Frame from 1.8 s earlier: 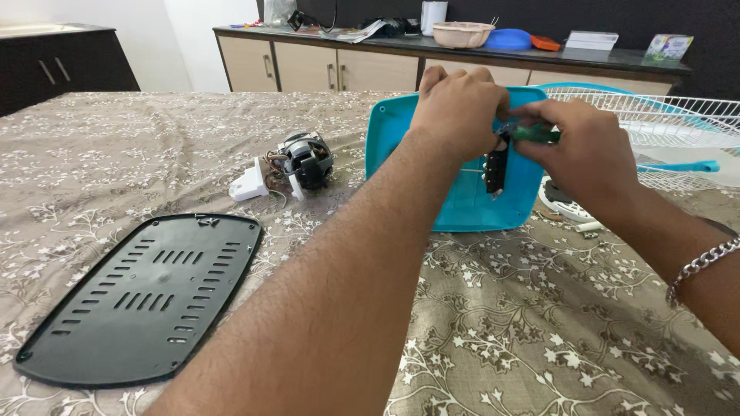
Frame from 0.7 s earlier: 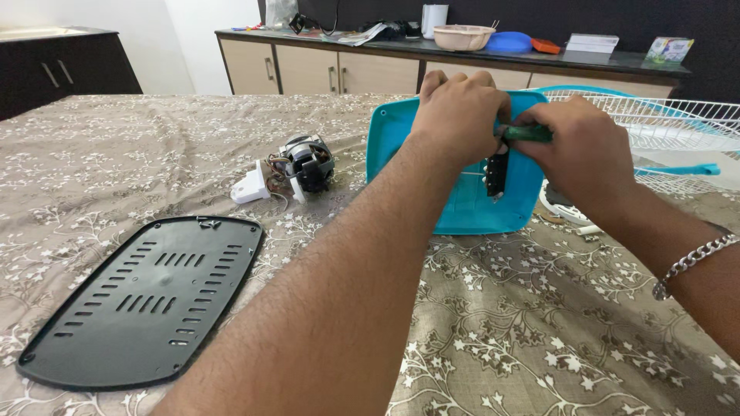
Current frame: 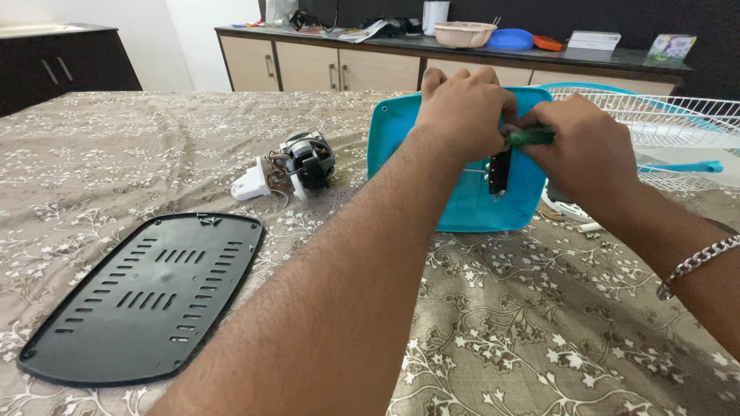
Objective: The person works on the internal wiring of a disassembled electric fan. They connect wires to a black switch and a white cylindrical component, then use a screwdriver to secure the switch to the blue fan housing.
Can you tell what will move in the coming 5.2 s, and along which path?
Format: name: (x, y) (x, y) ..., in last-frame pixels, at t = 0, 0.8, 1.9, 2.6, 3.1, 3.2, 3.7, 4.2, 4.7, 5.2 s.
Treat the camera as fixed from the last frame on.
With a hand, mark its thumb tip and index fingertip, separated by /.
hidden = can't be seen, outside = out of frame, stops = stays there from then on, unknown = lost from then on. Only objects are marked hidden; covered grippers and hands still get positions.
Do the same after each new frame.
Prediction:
green-handled screwdriver: (528, 136) (588, 125) (566, 143) (561, 139) (556, 122) (562, 120) (569, 126) (555, 128) (551, 126) (544, 131)
right hand: (513, 144)/(529, 130) (558, 122)/(564, 119) (553, 152)/(565, 137) (545, 139)/(584, 125) (548, 119)/(555, 101) (568, 135)/(579, 92) (552, 141)/(542, 125) (552, 136)/(553, 102) (552, 144)/(560, 98) (553, 142)/(549, 116)

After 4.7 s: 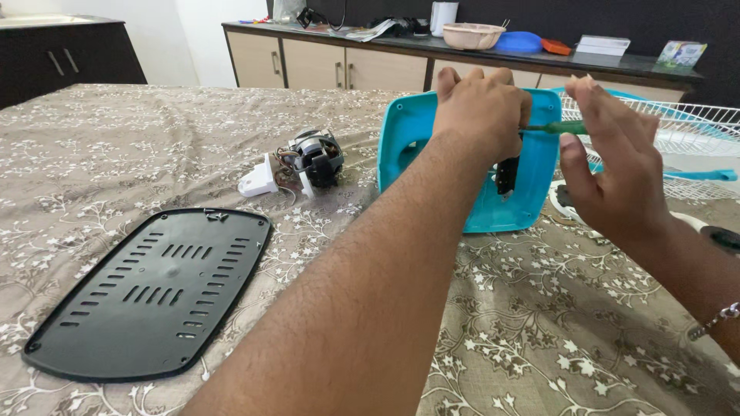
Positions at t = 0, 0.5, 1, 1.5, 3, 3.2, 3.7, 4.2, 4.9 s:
green-handled screwdriver: (563, 127) (556, 132) (561, 129) (560, 124) (543, 228) (540, 227) (543, 224) (539, 225) (560, 217)
left hand: (500, 146)/(520, 133) (497, 146)/(516, 133) (500, 149)/(517, 134) (498, 148)/(518, 136) (280, 243)/(271, 234) (267, 251)/(262, 235) (265, 246)/(257, 244) (260, 242)/(253, 240) (446, 199)/(435, 191)
right hand: (563, 145)/(574, 99) (565, 143)/(562, 117) (567, 140)/(570, 104) (558, 137)/(563, 95) (525, 234)/(511, 218) (519, 233)/(510, 216) (521, 230)/(515, 218) (517, 231)/(510, 221) (529, 220)/(523, 219)

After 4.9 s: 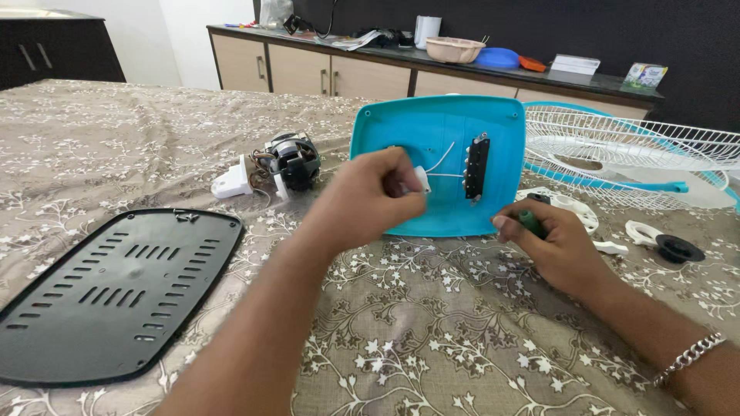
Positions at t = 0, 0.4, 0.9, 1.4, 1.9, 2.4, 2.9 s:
green-handled screwdriver: (528, 222) (543, 205) (547, 201) (536, 206) (532, 205) (512, 199) (518, 198)
left hand: (420, 202)/(410, 195) (513, 205)/(511, 177) (485, 206)/(479, 175) (461, 203)/(451, 165) (472, 215)/(457, 176) stops
right hand: (500, 224)/(495, 223) (519, 203)/(513, 221) (512, 208)/(510, 213) (501, 217)/(497, 213) (503, 213)/(495, 211) (482, 207)/(477, 206) (488, 205)/(482, 207)

